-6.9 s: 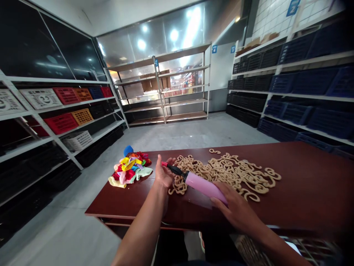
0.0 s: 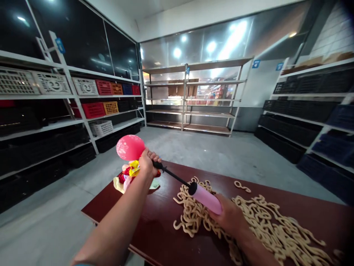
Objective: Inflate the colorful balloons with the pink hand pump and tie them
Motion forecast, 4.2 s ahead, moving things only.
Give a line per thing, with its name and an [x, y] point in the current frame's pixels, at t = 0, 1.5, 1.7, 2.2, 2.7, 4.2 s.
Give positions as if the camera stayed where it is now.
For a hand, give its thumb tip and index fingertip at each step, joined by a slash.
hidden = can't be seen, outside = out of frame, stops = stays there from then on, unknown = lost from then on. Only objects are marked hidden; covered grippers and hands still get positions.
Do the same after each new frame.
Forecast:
red Happy Birthday balloon: [131, 148] [127, 156] [133, 157] [144, 153] [141, 156] [106, 154]
left hand: [150, 145]/[148, 157] [148, 151]/[152, 162] [154, 155]/[157, 160] [165, 165]/[162, 166] [163, 167]/[161, 170] [141, 161]/[138, 164]

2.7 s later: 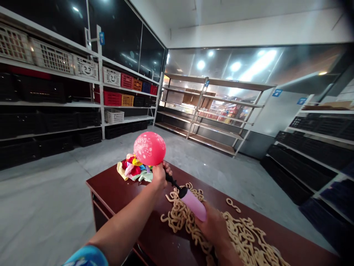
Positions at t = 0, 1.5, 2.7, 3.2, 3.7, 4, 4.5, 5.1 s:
red Happy Birthday balloon: [150, 149] [124, 138] [152, 153] [120, 138] [152, 152] [123, 141] [151, 153] [140, 147]
left hand: [166, 163]/[163, 165] [150, 152]/[146, 154] [170, 170]/[167, 172] [149, 154]/[145, 157] [169, 169]/[166, 172] [151, 157]/[147, 159] [170, 171]/[168, 174] [162, 164]/[159, 167]

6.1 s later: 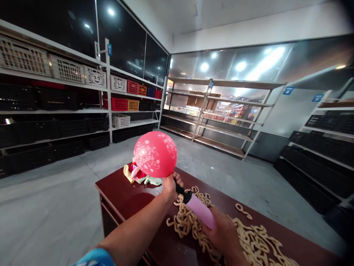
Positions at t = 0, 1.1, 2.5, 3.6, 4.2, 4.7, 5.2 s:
pink hand pump: [196, 207] [197, 207] [259, 258] stops
red Happy Birthday balloon: [155, 154] [149, 155] [213, 190] [170, 159] [173, 159] [177, 163] [180, 171]
tan elastic band: hidden hidden hidden hidden hidden [191, 185] [174, 199]
left hand: [175, 173]/[172, 175] [177, 177]/[174, 179] [191, 230]/[187, 233] [164, 186]/[163, 190] [165, 184]/[164, 187] [166, 185]/[166, 189] [173, 195]/[176, 201]
right hand: [207, 219]/[209, 213] [199, 219]/[206, 199] [184, 219]/[178, 222] unknown

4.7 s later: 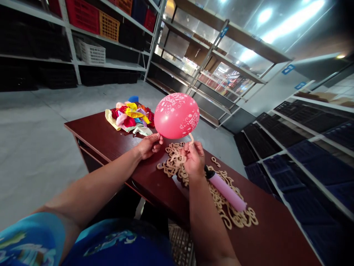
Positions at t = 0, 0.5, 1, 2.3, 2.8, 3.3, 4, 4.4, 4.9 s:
red Happy Birthday balloon: [177, 116] [179, 125] [175, 125] [183, 128] [179, 119] [187, 128] [182, 133] [175, 126] [177, 128]
tan elastic band: [191, 139] [168, 150] [175, 145] [144, 113] [158, 145] [162, 153] [163, 145] [166, 146] [169, 147]
left hand: [161, 136]/[161, 140] [168, 147]/[169, 152] [162, 140]/[161, 144] [161, 142]/[160, 148] [159, 147]/[155, 150] [164, 154]/[159, 155] [165, 143]/[161, 150] [165, 147]/[165, 150] [169, 149]/[169, 152]
right hand: [192, 145]/[189, 145] [171, 153]/[168, 153] [191, 146]/[188, 145] [144, 126]/[143, 119] [167, 149]/[165, 149] [168, 154]/[166, 157] [165, 152]/[164, 153] [169, 150]/[167, 150] [171, 149]/[171, 153]

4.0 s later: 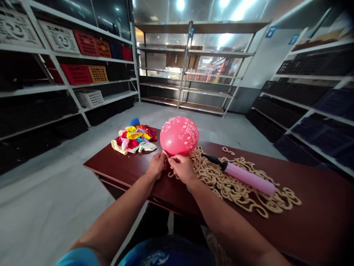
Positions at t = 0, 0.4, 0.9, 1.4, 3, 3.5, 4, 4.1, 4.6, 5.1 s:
red Happy Birthday balloon: [179, 137] [170, 133] [173, 134] [175, 131] [190, 123] [195, 122] hidden hidden hidden hidden
tan elastic band: [165, 154] [168, 154] [172, 154] [170, 155] [185, 142] [192, 139] hidden hidden hidden hidden
red uninflated balloon: hidden hidden hidden hidden hidden hidden hidden [157, 127] [182, 143] [181, 144]
left hand: [167, 151]/[166, 159] [169, 154]/[170, 157] [172, 156]/[174, 158] unknown
right hand: [169, 159]/[169, 161] [171, 156]/[170, 157] [174, 155]/[176, 158] [175, 155]/[172, 156] [186, 147]/[185, 146] [184, 150]/[184, 147] [181, 154]/[180, 150] [181, 153]/[180, 150] [183, 151]/[182, 148] [185, 149]/[183, 148]

